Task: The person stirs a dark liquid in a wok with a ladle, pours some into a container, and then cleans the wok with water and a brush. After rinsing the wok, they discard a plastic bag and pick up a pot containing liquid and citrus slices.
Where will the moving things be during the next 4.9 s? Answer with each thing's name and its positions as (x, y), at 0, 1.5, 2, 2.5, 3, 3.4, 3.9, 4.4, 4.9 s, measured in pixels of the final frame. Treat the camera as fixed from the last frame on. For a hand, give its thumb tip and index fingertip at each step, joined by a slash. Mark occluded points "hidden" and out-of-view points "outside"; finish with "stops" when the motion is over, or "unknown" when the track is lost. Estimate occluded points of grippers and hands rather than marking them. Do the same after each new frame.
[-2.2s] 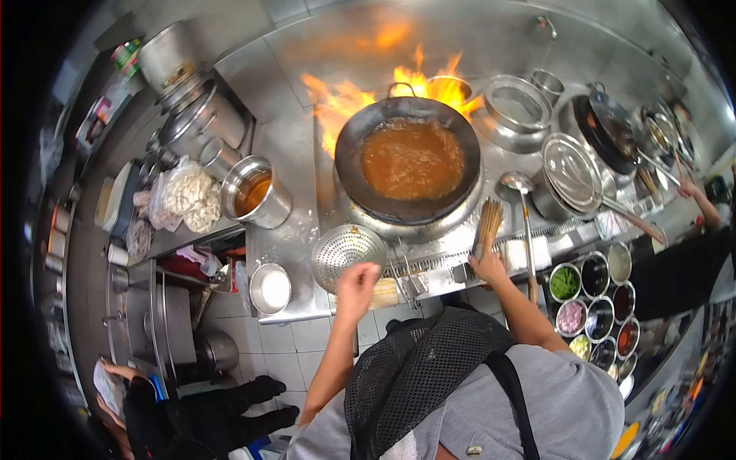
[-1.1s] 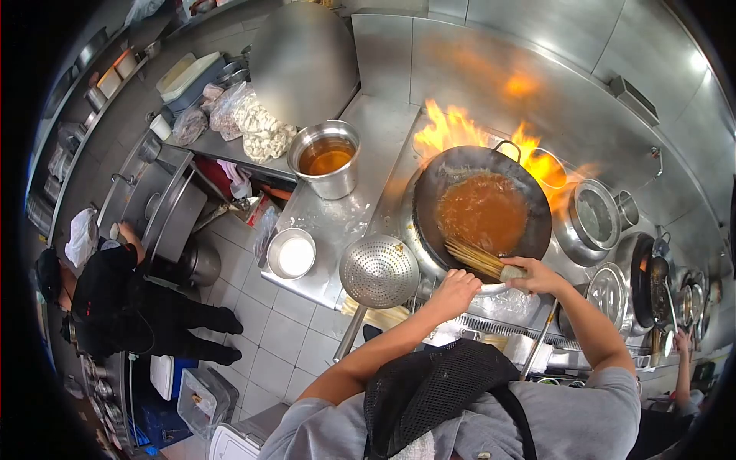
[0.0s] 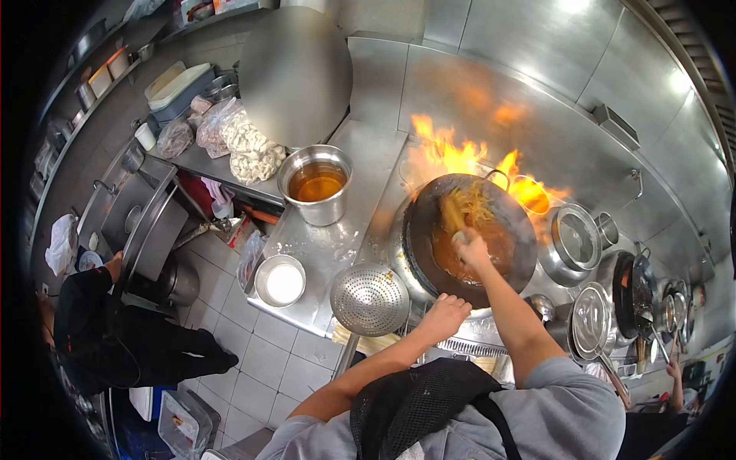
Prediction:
large black wok: (473, 238) (474, 239) (479, 244) (477, 242) (483, 242) (483, 243) (483, 248) (479, 260) (485, 279)
bamboo wok brush: (457, 223) (451, 217) (459, 275) (488, 240) (444, 235) (530, 261) (505, 344) (484, 362) (505, 364)
left hand: (468, 312)/(465, 311) (470, 311)/(466, 311) (471, 312)/(466, 311) (469, 311)/(465, 310) (469, 312)/(467, 310) (451, 302)/(454, 308) (429, 275)/(434, 289) (422, 282)/(418, 303) (426, 307)/(422, 329)
right hand: (458, 241)/(462, 228) (465, 233)/(470, 220) (481, 292)/(480, 273) (501, 262)/(502, 253) (458, 258)/(463, 244) (544, 274)/(543, 257) (493, 374)/(510, 362) (489, 390)/(499, 376) (523, 401)/(528, 382)

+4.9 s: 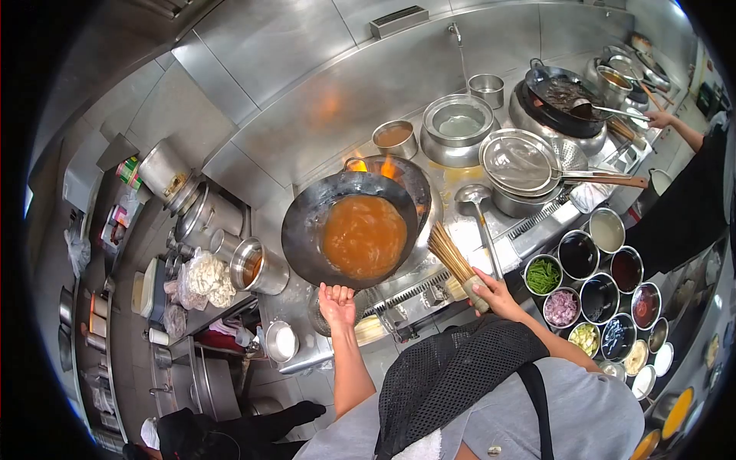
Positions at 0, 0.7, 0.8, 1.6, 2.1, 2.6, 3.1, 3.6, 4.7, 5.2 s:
large black wok: (350, 230) (358, 214) (356, 212) (357, 199) (343, 229) (366, 207) stops
bamboo wok brush: (459, 267) (474, 281) (473, 287) (452, 257) (444, 262) stops
long steel ladle with wooden handle: (485, 233) (485, 233) (485, 233) (485, 233) (485, 234) (477, 124) (449, 133) (431, 176) (469, 105) (449, 124)
left hand: (321, 280)/(329, 295) (335, 253)/(347, 271) (334, 244)/(347, 262) (313, 236)/(322, 255) (296, 272)/(302, 285) (355, 255)/(362, 259) (371, 250)/(368, 254) stops
right hand: (475, 285)/(474, 265) (499, 296)/(492, 279) (498, 303)/(491, 286) (449, 285)/(458, 266) (489, 290)/(498, 277) (471, 146)/(477, 145) (461, 135)/(447, 141) (463, 196)/(447, 203) (470, 130)/(473, 126) (455, 123)/(445, 129)

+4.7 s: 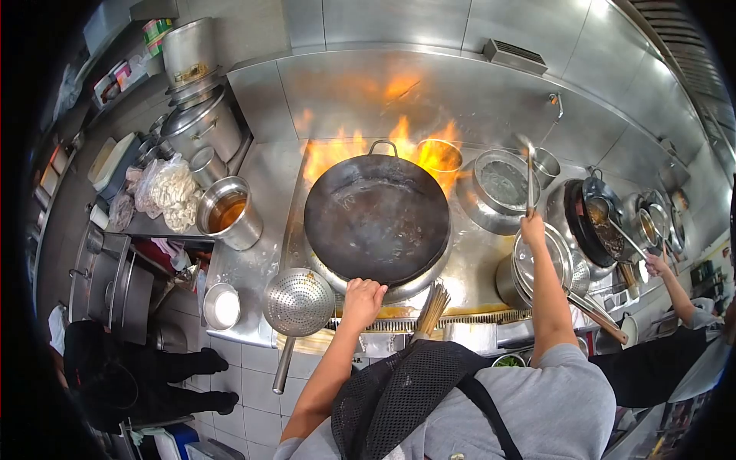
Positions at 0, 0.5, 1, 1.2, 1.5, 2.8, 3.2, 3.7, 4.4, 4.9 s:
bamboo wok brush: (430, 314) (430, 314) (430, 314) (430, 314) (432, 313) (378, 211) (393, 231) (384, 221) (366, 225) (376, 218)
long steel ladle with wooden handle: (530, 182) (515, 199) (414, 257) (362, 271) (321, 273) (343, 251) (348, 255) (339, 252) (341, 253) (338, 247)
left hand: (385, 285)/(377, 290) (383, 288)/(377, 290) (369, 317)/(370, 305) (328, 310)/(343, 294) (283, 317)/(289, 294) (317, 293)/(317, 281) (319, 299)/(328, 296) (309, 297)/(323, 293) (329, 293)/(333, 296) (318, 291)/(336, 295)
right hand: (525, 213)/(528, 209) (535, 217)/(524, 217) (444, 306)/(428, 303) (361, 319)/(352, 325) (404, 336)/(433, 316) (397, 251)/(397, 222) (402, 261)/(402, 231) (393, 259)/(397, 229) (390, 259)/(387, 229) (383, 241)/(388, 216)

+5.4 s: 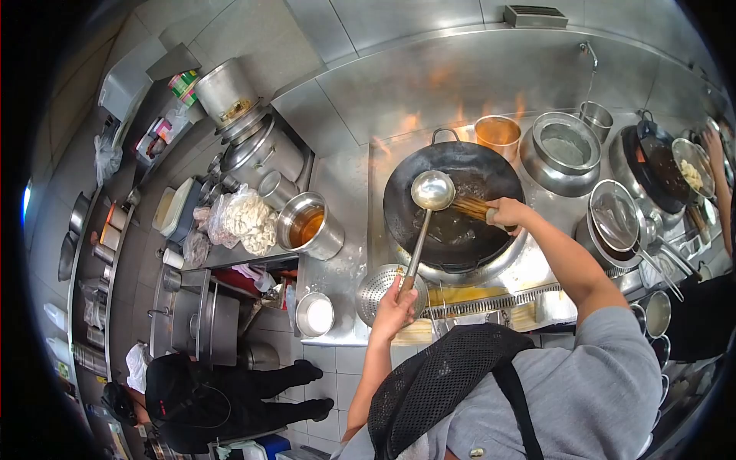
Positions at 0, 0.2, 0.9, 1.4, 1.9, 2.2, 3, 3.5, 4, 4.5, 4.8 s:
bamboo wok brush: (476, 209) (442, 204) (482, 177) (460, 199) (452, 193) (439, 225) (473, 201) (606, 210) (601, 256) (453, 234) (427, 230)
long steel ladle with wooden handle: (420, 239) (419, 236) (403, 248) (405, 234) (425, 235) (435, 241) (387, 242) (523, 276) (559, 279) (548, 283) (548, 283)
left hand: (413, 288)/(407, 276) (414, 286)/(399, 265) (374, 288)/(368, 277) (388, 276)/(381, 262) (400, 281)/(414, 284) (410, 285)/(425, 288) (379, 319)/(374, 318) (489, 331)/(483, 332) (561, 334)/(550, 335) (462, 273)/(458, 265) (462, 272)/(457, 275)
right hand: (491, 219)/(487, 199) (469, 230)/(465, 203) (504, 205)/(499, 181) (474, 211)/(465, 197) (473, 215)/(464, 188) (473, 240)/(460, 212) (488, 224)/(493, 194) (607, 253)/(618, 228) (602, 294)/(606, 272) (469, 229)/(465, 216) (447, 237)/(444, 222)

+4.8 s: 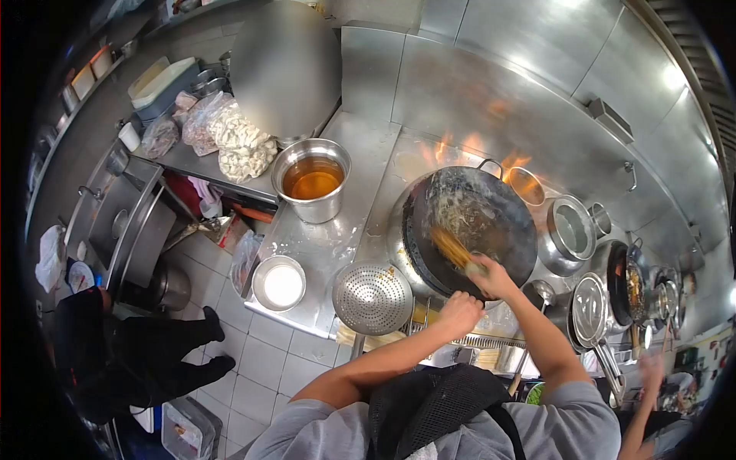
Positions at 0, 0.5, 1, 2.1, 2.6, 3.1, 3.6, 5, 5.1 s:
large black wok: (471, 232) (475, 232) (472, 233) (471, 234) (471, 233) (469, 233) (469, 234) (464, 245) (471, 244)
bamboo wok brush: (458, 253) (459, 241) (471, 222) (469, 229) (478, 219) (501, 218) (556, 290) (533, 410) (530, 411)
left hand: (483, 311)/(474, 310) (480, 308)/(476, 306) (485, 307)/(476, 308) (483, 308)/(475, 308) (481, 306)/(473, 307) (485, 305)/(476, 306) (454, 296)/(466, 300) (464, 314)/(461, 334) (479, 311)/(472, 330)
right hand: (476, 270)/(476, 253) (468, 258)/(471, 245) (474, 241)/(478, 227) (477, 244)/(477, 231) (481, 235)/(484, 223) (501, 234)/(501, 223) (553, 304)/(554, 287) (520, 419)/(520, 401) (517, 419)/(517, 402)

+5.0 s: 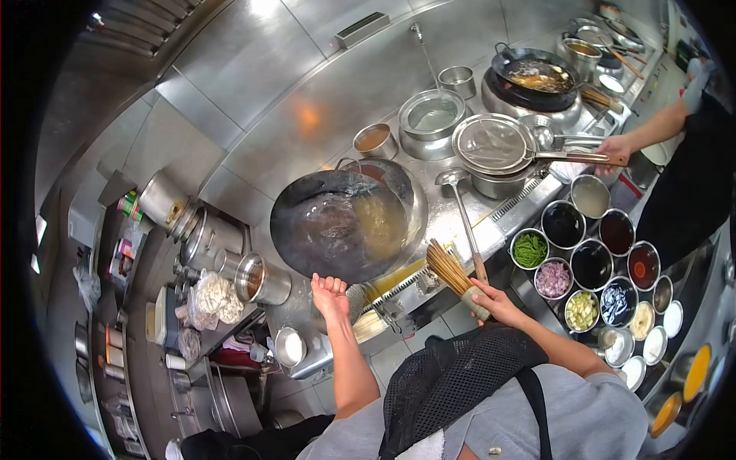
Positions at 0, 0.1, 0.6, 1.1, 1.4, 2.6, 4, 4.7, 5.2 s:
large black wok: (339, 227) (338, 223) (330, 203) (316, 229) (317, 232) (327, 215) (322, 222) (317, 225) (325, 215)
bamboo wok brush: (458, 279) (458, 282) (444, 279) (426, 256) stops
long steel ladle with wooden handle: (466, 222) (466, 222) (466, 222) (466, 222) (459, 211) (403, 128) (427, 120) (366, 205) (456, 208)
left hand: (313, 271)/(321, 283) (311, 262)/(320, 275) (311, 231)/(319, 248) (294, 268)/(302, 282) (302, 280)/(307, 290) (356, 249)/(354, 253) (356, 251)/(354, 255) (354, 254)/(352, 256) (358, 256)/(353, 249)
right hand: (474, 294)/(471, 278) (472, 297)/(471, 280) (456, 294)/(459, 279) (436, 281)/(439, 261) (478, 261)/(481, 250) (409, 121)/(399, 128) (438, 111)/(434, 112) (394, 221)/(381, 227) (479, 264)/(483, 248)

